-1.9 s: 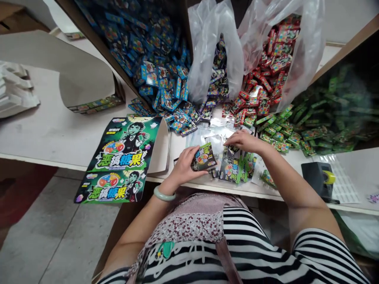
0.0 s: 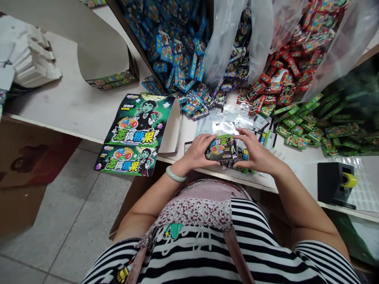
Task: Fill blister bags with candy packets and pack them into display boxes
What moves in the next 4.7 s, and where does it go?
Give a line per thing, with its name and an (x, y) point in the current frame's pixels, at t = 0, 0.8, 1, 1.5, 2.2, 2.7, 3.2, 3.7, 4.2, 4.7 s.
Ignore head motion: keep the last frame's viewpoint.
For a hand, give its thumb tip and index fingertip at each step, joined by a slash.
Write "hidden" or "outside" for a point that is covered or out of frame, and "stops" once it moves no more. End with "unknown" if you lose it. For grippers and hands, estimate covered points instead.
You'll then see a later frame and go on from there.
black and green printed blister bag: (222, 149) (206, 149) (205, 148) (214, 145) (217, 146) (223, 151) (224, 151) (223, 144) (221, 162) (220, 165)
blue candy packet: hidden (195, 106) (218, 113) (249, 134) (239, 139) (242, 152) (240, 153) hidden hidden hidden
left hand: (221, 166)/(219, 137) (210, 170)/(203, 136) (208, 167)/(201, 135) (216, 161)/(211, 133) (218, 161)/(214, 134) (221, 167)/(223, 137) (220, 167)/(222, 139) (226, 163)/(217, 133) (218, 157)/(213, 136) (215, 147)/(214, 141)
right hand: (235, 161)/(232, 141) (198, 103)/(202, 103) (224, 112)/(226, 111) (254, 139)/(259, 135) (242, 149)/(238, 131) (245, 163)/(235, 143) (240, 162)/(231, 144) (229, 155)/(231, 141) (234, 151)/(238, 143) (230, 151)/(233, 145)

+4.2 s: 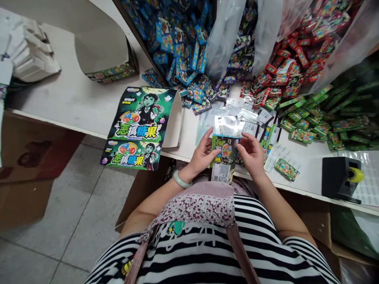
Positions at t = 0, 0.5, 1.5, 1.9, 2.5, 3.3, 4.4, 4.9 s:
black and green printed blister bag: (224, 156) (223, 159) (221, 165) (223, 163) (223, 164) (222, 157) (224, 160) (207, 158)
left hand: (221, 151)/(215, 129) (218, 141)/(217, 135) (217, 152)/(218, 148) (218, 151)/(219, 145) (218, 149)/(220, 147) (221, 141)/(217, 138) (228, 146)/(222, 145) (192, 168)/(196, 159)
right hand: (237, 145)/(241, 137) (234, 144)/(236, 138) (230, 154)/(230, 151) (232, 151)/(233, 154) (232, 151)/(230, 151) (290, 151)/(291, 153) (225, 143)/(229, 140) (195, 119)/(187, 103)

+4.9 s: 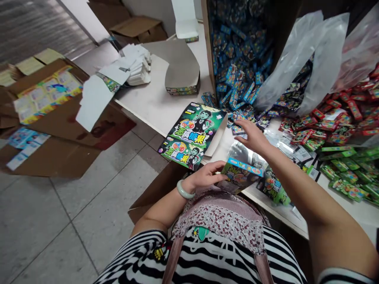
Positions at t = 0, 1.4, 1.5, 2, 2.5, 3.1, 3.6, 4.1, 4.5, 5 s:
black and green printed blister bag: (240, 175) (207, 130) (207, 129) (202, 128) stops
green printed display box with white interior: (195, 134) (210, 101) (210, 102) (207, 108) stops
black and green printed blister bag: hidden hidden hidden hidden (272, 174) (276, 173) (281, 166) (253, 149) (250, 167) (254, 183)
left hand: (227, 179)/(231, 172) (208, 143)/(212, 130) (209, 142)/(211, 129) (202, 138)/(203, 128) (258, 178)/(262, 161) (260, 178)/(264, 157) (268, 163)/(275, 157) (248, 148)/(249, 140) (245, 157)/(244, 143) (248, 163)/(249, 158)
right hand: (236, 138)/(233, 123) (222, 104)/(223, 111) (221, 107)/(224, 112) (239, 142)/(238, 138) (276, 172)/(281, 154) (277, 159)/(282, 156) unknown

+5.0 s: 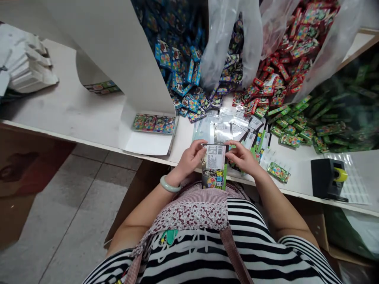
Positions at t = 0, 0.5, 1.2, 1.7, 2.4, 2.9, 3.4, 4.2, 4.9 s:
black and green printed blister bag: (214, 166) (213, 167) (211, 169) (219, 165) (220, 164) (223, 167) (212, 170) (207, 152) (216, 144)
green candy packet: hidden hidden hidden hidden hidden hidden hidden (283, 131) (280, 142)
left hand: (206, 149)/(208, 143) (208, 145)/(208, 141) (209, 154)/(208, 153) (208, 148)/(205, 147) (212, 145)/(208, 144) (218, 148)/(214, 148) (213, 148)/(212, 149) (188, 131)/(187, 127) (207, 151)/(204, 131)
right hand: (224, 154)/(223, 146) (224, 147)/(225, 144) (223, 154)/(223, 155) (244, 150)/(241, 142) (273, 151)/(275, 152) (261, 149)/(261, 152) (213, 147)/(221, 148) (275, 132)/(272, 129) (282, 142)/(281, 141)

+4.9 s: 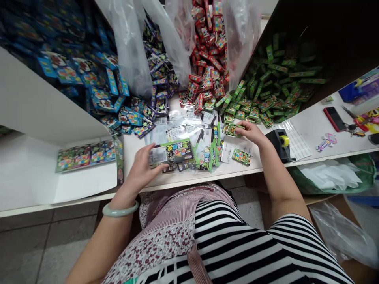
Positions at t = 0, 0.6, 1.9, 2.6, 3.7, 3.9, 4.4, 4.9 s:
black and green printed blister bag: (172, 154) (177, 149) (171, 153) (167, 156) (170, 168) (170, 166) (160, 156) (154, 154)
green candy packet: (233, 129) (207, 137) hidden hidden hidden hidden hidden hidden
red candy packet: hidden hidden (200, 103) (198, 134) (190, 164) (186, 161) hidden hidden
purple candy packet: hidden hidden hidden hidden hidden hidden (168, 112) (170, 102)
left hand: (167, 163)/(155, 144) (176, 164)/(169, 140) (176, 167)/(164, 140) (172, 170)/(157, 144) (174, 182)/(161, 156) (172, 180)/(158, 153) (168, 171)/(145, 144) (164, 169)/(140, 142)
right hand: (234, 130)/(234, 129) (208, 145)/(210, 127) (195, 107)/(201, 102) (195, 140)/(203, 121) (191, 169)/(189, 153) (181, 164)/(182, 148) (171, 114)/(173, 110) (173, 107)/(176, 102)

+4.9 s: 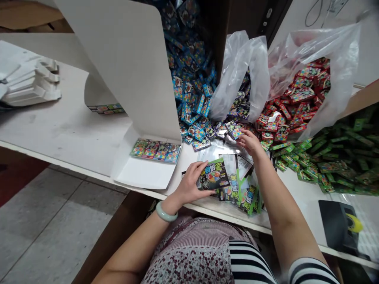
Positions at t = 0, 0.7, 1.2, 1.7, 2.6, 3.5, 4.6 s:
black and green printed blister bag: (213, 175) (212, 179) (209, 183) (218, 197) (216, 198) (199, 188) (228, 207)
purple candy packet: (235, 130) (244, 165) (242, 172) (247, 211) hidden hidden hidden
blue candy packet: hidden hidden hidden hidden hidden (216, 152) (261, 221)
left hand: (214, 192)/(209, 161) (213, 198)/(206, 167) (210, 203)/(202, 170) (215, 216)/(215, 182) (216, 220)/(213, 184) (197, 217)/(196, 174) (219, 224)/(228, 192)
right hand: (236, 136)/(238, 132) (242, 166)/(242, 161) (234, 179)/(242, 162) (250, 221)/(244, 203) (249, 174)/(244, 165) (222, 158)/(223, 153) (265, 236)/(252, 216)

